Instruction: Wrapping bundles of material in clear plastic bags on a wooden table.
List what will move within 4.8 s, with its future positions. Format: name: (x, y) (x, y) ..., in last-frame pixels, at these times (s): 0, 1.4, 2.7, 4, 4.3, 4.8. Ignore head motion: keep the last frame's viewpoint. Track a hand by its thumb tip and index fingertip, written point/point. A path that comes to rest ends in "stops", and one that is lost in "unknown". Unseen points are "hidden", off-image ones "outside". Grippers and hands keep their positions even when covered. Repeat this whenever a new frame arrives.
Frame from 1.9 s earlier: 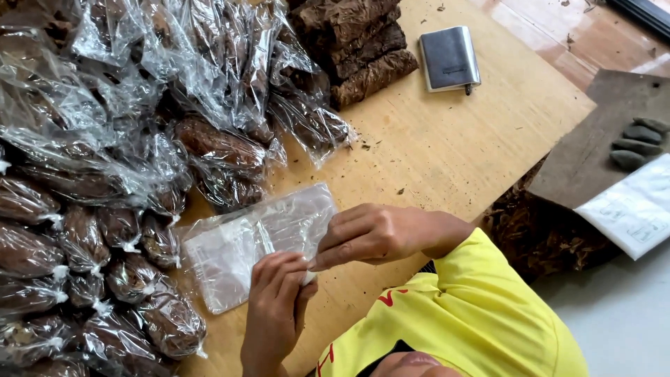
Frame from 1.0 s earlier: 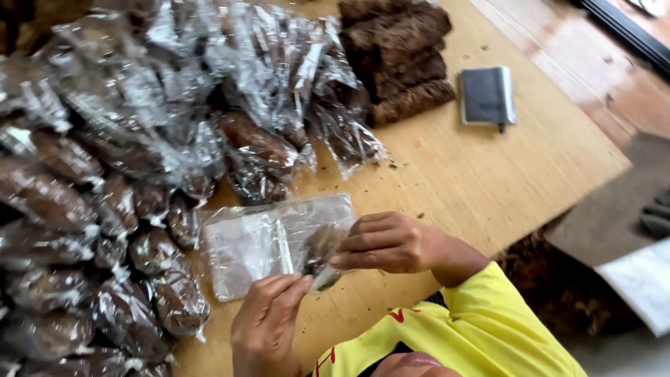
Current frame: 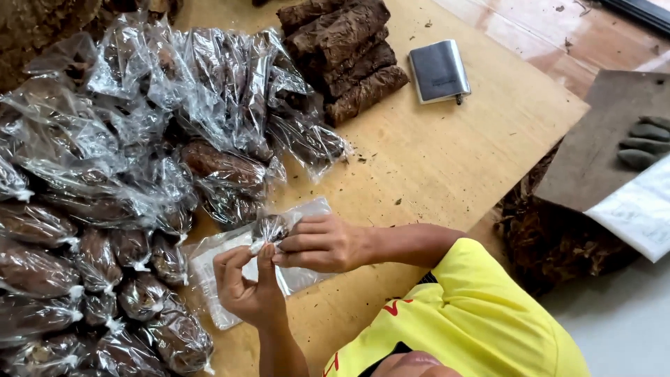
brown leaf bundle in a knotted clear bag: (272, 230) (318, 291) (295, 248) (289, 271) stops
left hand: (267, 246)/(258, 253) (302, 262)/(302, 257) (275, 229)/(275, 223) (279, 229)/(273, 228) (274, 230)/(272, 226) (275, 229)/(275, 216)
right hand: (288, 262)/(276, 258) (316, 280)/(291, 265) (285, 224)/(289, 218) (284, 218)/(281, 219) (280, 214)/(283, 216) (286, 201)/(287, 204)

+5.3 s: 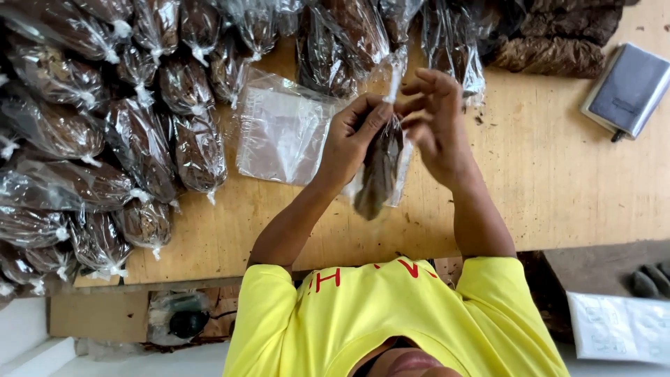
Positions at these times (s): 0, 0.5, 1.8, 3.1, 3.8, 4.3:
brown leaf bundle in a knotted clear bag: (381, 165) (382, 135) (397, 75) (360, 103) (362, 89) (342, 95)
left hand: (389, 112)/(397, 114) (354, 81)/(362, 66) (354, 78)/(346, 55) (350, 90)/(337, 59) (320, 62)/(319, 22) (348, 61)/(335, 52)
right hand: (406, 116)/(422, 80) (394, 136)/(395, 83) (483, 63)/(457, 36) (388, 146)/(375, 79) (375, 130)/(382, 86) (350, 139)/(354, 83)

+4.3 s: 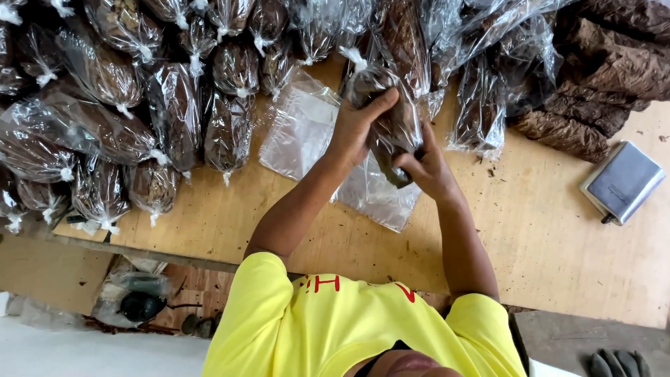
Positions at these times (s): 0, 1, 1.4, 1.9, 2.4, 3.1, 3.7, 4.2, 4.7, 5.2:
brown leaf bundle in a knotted clear bag: (385, 121) (375, 99) (372, 100) (398, 122) (415, 125) outside hidden hidden hidden hidden
rolled brown leaf bundle: (562, 135) (562, 135) (562, 135) (562, 135) (562, 135) (562, 135) (562, 135) (562, 135) (566, 132) (539, 144)
left hand: (401, 93)/(389, 82) (362, 78)/(364, 56) (373, 86)/(365, 73) (411, 103)/(400, 85) (359, 128)/(361, 109) (296, 60)/(301, 43) (385, 108)/(396, 84) (395, 179)/(407, 161) (395, 197)/(403, 163) (398, 198)/(402, 163)
right hand: (382, 162)/(398, 114) (441, 133)/(465, 101) (388, 160)/(493, 94) (396, 176)/(422, 106) (504, 205)/(559, 155) (645, 291)/(656, 267) (583, 252)/(593, 252) outside (576, 158)/(579, 123) (531, 159)/(554, 140)

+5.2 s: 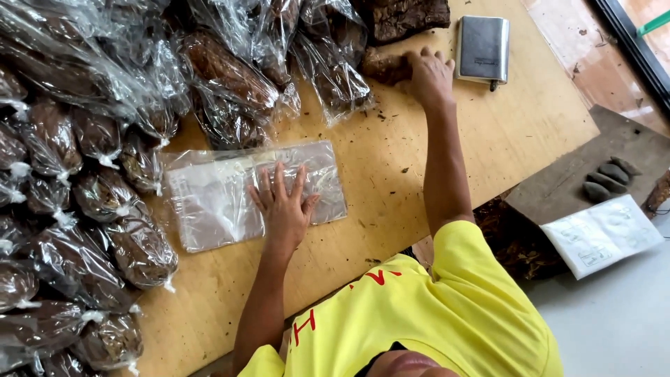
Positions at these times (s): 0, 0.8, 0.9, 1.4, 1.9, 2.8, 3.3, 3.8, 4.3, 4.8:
rolled brown leaf bundle: (400, 67) (395, 160) (395, 162) (395, 162) (395, 162) (395, 162) (395, 162) (395, 162) (394, 160) (386, 174)
clear plastic bag: (256, 196) (256, 196) (256, 196) (258, 193) (259, 193) (261, 191) (259, 190) (269, 185) stops
left hand: (317, 194)/(300, 165) (303, 188)/(290, 182) (295, 186)/(285, 189) (285, 184)/(281, 184) (290, 184)/(292, 172) (319, 193)/(300, 183) (273, 186)/(266, 180) (291, 186)/(280, 174) (292, 198)/(301, 170) (293, 206)/(301, 178)
right hand: (399, 85)/(403, 58) (369, 178)/(396, 143) (356, 188)/(359, 170) (298, 202)/(304, 180) (303, 186)/(300, 184) (306, 181)/(314, 184) (312, 182)/(320, 182) (314, 214)/(308, 183) (409, 140)/(419, 123) (388, 172)/(396, 158)

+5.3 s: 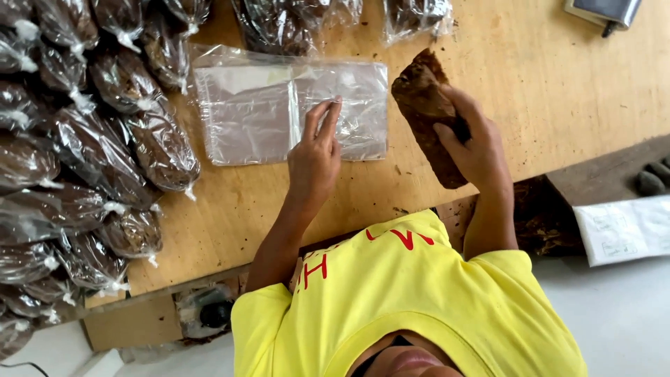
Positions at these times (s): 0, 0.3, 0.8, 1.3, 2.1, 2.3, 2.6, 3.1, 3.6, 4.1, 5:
rolled brown leaf bundle: (432, 119) (401, 148) (388, 146) (376, 148) (382, 123) (370, 137) (367, 141) (355, 147) (363, 127) (360, 137) (376, 99)
clear plastic bag: (304, 112) (303, 112) (312, 108) (315, 107) (333, 48) (336, 57) (342, 91) (329, 111) (350, 99) (332, 107) (365, 90)
left hand: (327, 138)/(339, 99) (338, 140)/(354, 96) (351, 141)/(387, 116) (358, 150)/(389, 126) (328, 112)/(336, 93) (331, 112)/(353, 94) (343, 137)/(375, 120) (360, 151)/(387, 133) (358, 155)/(393, 133) (371, 166)/(404, 142) (401, 175)/(425, 165)
right hand: (439, 127)/(444, 89) (419, 160)/(393, 150) (389, 148)/(372, 132) (375, 161)/(362, 126) (388, 129)/(394, 72) (366, 152)/(363, 108) (365, 148)/(360, 111) (354, 145)/(346, 136) (364, 127)/(354, 98) (354, 143)/(343, 94) (364, 121)/(355, 76)

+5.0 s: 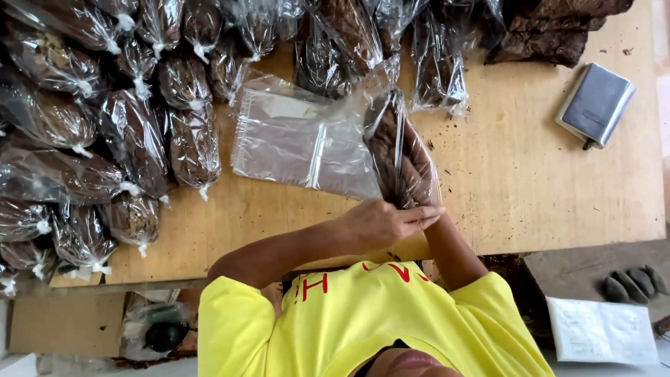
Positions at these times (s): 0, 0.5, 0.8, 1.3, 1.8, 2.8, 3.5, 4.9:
rolled brown leaf bundle: (397, 152) (377, 149) (376, 144) (386, 137) (356, 166) (321, 140) (342, 127) (390, 182)
clear plastic bag: (393, 141) (379, 143) (380, 136) (395, 139) (373, 164) (338, 140) (357, 126) (409, 153)
left hand: (409, 220)/(431, 216) (422, 185)/(421, 165) (442, 202)/(431, 194) (440, 230)/(449, 220) (349, 129)/(347, 125) (305, 124)/(297, 118) (376, 144)/(373, 136) (389, 175)/(402, 174)
right hand: (384, 167)/(387, 129) (371, 161)/(371, 126) (367, 162)/(367, 126) (385, 147)/(391, 115) (354, 166)/(348, 136) (345, 168)/(364, 156) (359, 157)/(375, 157) (461, 144)/(383, 122)

